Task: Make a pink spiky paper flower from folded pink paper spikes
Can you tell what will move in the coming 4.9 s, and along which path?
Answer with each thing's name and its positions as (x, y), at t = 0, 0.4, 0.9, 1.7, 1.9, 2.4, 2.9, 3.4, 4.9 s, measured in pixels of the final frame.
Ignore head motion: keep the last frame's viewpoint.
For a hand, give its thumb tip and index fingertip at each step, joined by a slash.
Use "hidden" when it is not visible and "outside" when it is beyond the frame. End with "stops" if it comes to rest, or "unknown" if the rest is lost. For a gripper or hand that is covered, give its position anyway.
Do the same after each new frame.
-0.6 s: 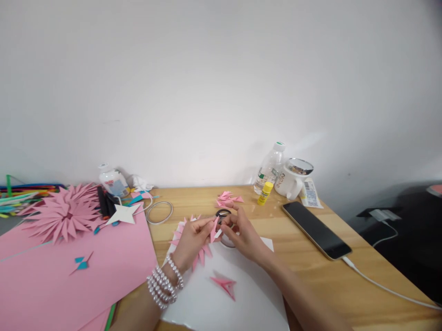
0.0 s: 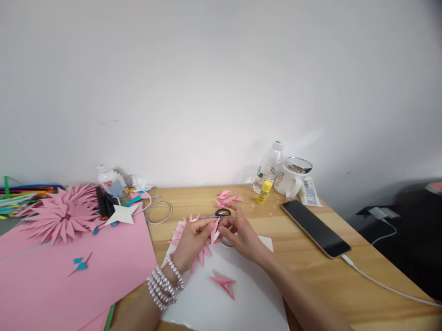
thin white tape roll: (230, 233) (230, 233) (230, 233) (230, 233) (230, 233) (230, 233) (230, 233) (230, 233) (242, 230)
folded pink paper spike: (215, 230) (214, 229) (216, 227) (216, 232) (217, 233) (218, 234) (221, 233) (223, 229) (208, 223)
left hand: (219, 223)/(226, 221) (220, 224)/(226, 218) (226, 234)/(227, 221) (220, 230)/(221, 233) (213, 230)/(222, 235) (213, 239)/(225, 240) (214, 233)/(224, 231) (214, 234)/(224, 226) (210, 217)/(210, 218)
right hand: (219, 227)/(221, 208) (220, 228)/(222, 206) (221, 230)/(223, 204) (221, 224)/(221, 207) (221, 226)/(221, 208) (222, 230)/(224, 202) (225, 228)/(226, 199) (226, 224)/(225, 203) (238, 238)/(231, 238)

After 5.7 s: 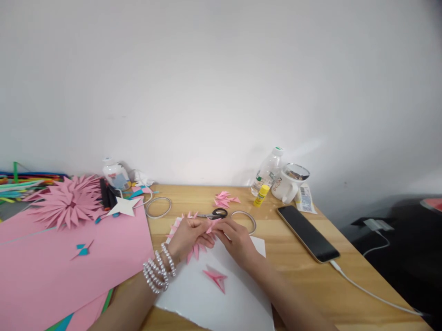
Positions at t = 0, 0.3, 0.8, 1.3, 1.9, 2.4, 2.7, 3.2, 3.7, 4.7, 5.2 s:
thin white tape roll: (242, 222) (242, 222) (242, 222) (242, 222) (239, 213) (217, 216) (220, 218) (216, 208) (220, 211) (216, 214) (217, 213)
folded pink paper spike: (213, 226) (212, 227) (212, 228) (212, 228) (233, 255) stops
left hand: (215, 221)/(214, 235) (217, 224)/(216, 238) (217, 224)/(212, 243) (217, 224)/(213, 240) (215, 227)/(215, 233) (215, 222)/(214, 206) (213, 221)/(213, 209) (214, 223)/(210, 212) (213, 228)/(218, 231) (216, 228)/(210, 209) (214, 225)/(206, 203)
right hand: (217, 230)/(210, 233) (216, 232)/(210, 234) (215, 234)/(211, 237) (215, 235)/(211, 237) (235, 218)/(234, 221) (218, 231)/(213, 210) (215, 232)/(214, 234) (227, 221)/(224, 217) (222, 226)/(220, 218) (216, 235)/(213, 236) (214, 238)/(209, 232)

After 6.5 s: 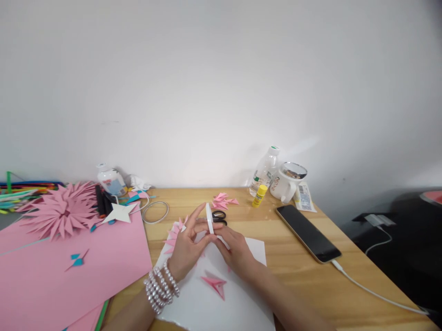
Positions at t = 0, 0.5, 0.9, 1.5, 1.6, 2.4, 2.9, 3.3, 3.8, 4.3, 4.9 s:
thin white tape roll: (209, 219) (215, 219) (217, 219) (216, 220) (216, 221) (217, 225) (239, 223) stops
folded pink paper spike: hidden hidden hidden hidden hidden hidden hidden hidden (231, 202) (231, 200) (201, 222)
left hand: (215, 234)/(210, 207) (210, 229)/(209, 219) (209, 230)/(208, 230) (207, 226)/(208, 226) (208, 227)/(209, 228) (213, 230)/(210, 235) (208, 222)/(208, 229) (210, 224)/(211, 233) (204, 219)/(194, 200) (208, 223)/(204, 211) (204, 218)/(209, 224)
right hand: (213, 239)/(207, 235) (214, 241)/(208, 236) (214, 240)/(209, 239) (216, 237)/(209, 234) (219, 233)/(213, 233) (227, 228)/(228, 238) (228, 220)/(227, 226) (218, 228)/(218, 227) (237, 207)/(237, 196) (234, 201)/(237, 183) (217, 225)/(218, 215)

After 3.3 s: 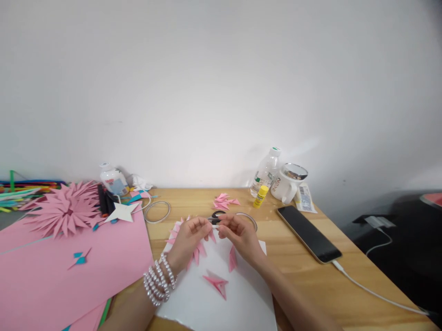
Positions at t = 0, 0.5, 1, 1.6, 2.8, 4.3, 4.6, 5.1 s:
folded pink paper spike: hidden (233, 202) (232, 200) (203, 221) (216, 232) (217, 238) (214, 233) (213, 232)
left hand: (213, 223)/(213, 232) (206, 218)/(197, 200) (210, 222)/(206, 210) (206, 217)/(211, 224) (215, 228)/(216, 237) (219, 238)/(220, 236) (220, 237)/(221, 228) (216, 236)/(219, 227)
right hand: (220, 227)/(220, 226) (238, 207)/(239, 196) (235, 201)/(239, 183) (219, 224)/(220, 215) (216, 237)/(218, 244) (219, 240)/(218, 246) (217, 235)/(220, 238) (216, 235)/(219, 237)

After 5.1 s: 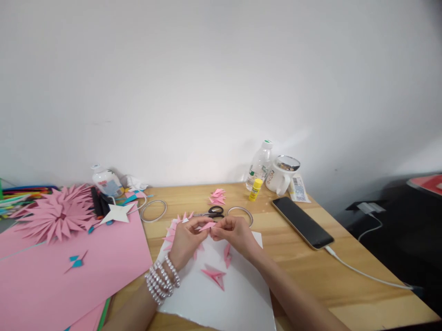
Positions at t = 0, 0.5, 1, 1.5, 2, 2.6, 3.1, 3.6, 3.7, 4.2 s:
folded pink paper spike: (208, 227) (207, 229) (209, 229) (209, 227) (220, 209) (209, 220) (204, 243) stops
folded pink paper spike: hidden hidden hidden hidden hidden hidden hidden (219, 195) (218, 194) (193, 213)
left hand: (211, 231)/(214, 222) (214, 232)/(213, 224) (213, 231)/(211, 226) (211, 229)/(210, 223) (171, 204)/(162, 195) (189, 207)/(188, 205) (199, 214)/(200, 215) (202, 216)/(203, 217) (203, 216)/(204, 215) (200, 212)/(202, 217)
right hand: (211, 230)/(214, 232) (211, 235)/(216, 237) (211, 230)/(214, 235) (210, 237)/(206, 225) (220, 217)/(220, 213) (212, 224)/(210, 225) (226, 214)/(221, 216) (222, 198)/(223, 201) (221, 198)/(222, 201) (231, 221)/(233, 222)

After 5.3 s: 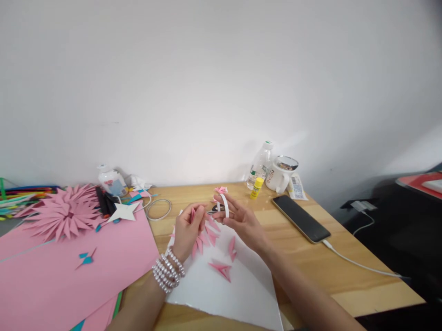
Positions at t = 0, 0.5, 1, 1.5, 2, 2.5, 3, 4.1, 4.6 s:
thin white tape roll: (223, 205) (217, 217) (217, 217) (213, 218) (215, 217) (219, 217) (215, 213) (226, 211) (222, 212)
folded pink paper spike: (194, 215) (195, 216) (195, 217) (196, 218) (198, 219) stops
right hand: (225, 219)/(222, 194) (223, 217)/(216, 211) (220, 226)/(214, 214) (219, 230)/(212, 210) (221, 230)/(214, 213) (220, 224)/(218, 227) (222, 224)/(215, 223) (224, 223)/(223, 226) (224, 220)/(226, 227)

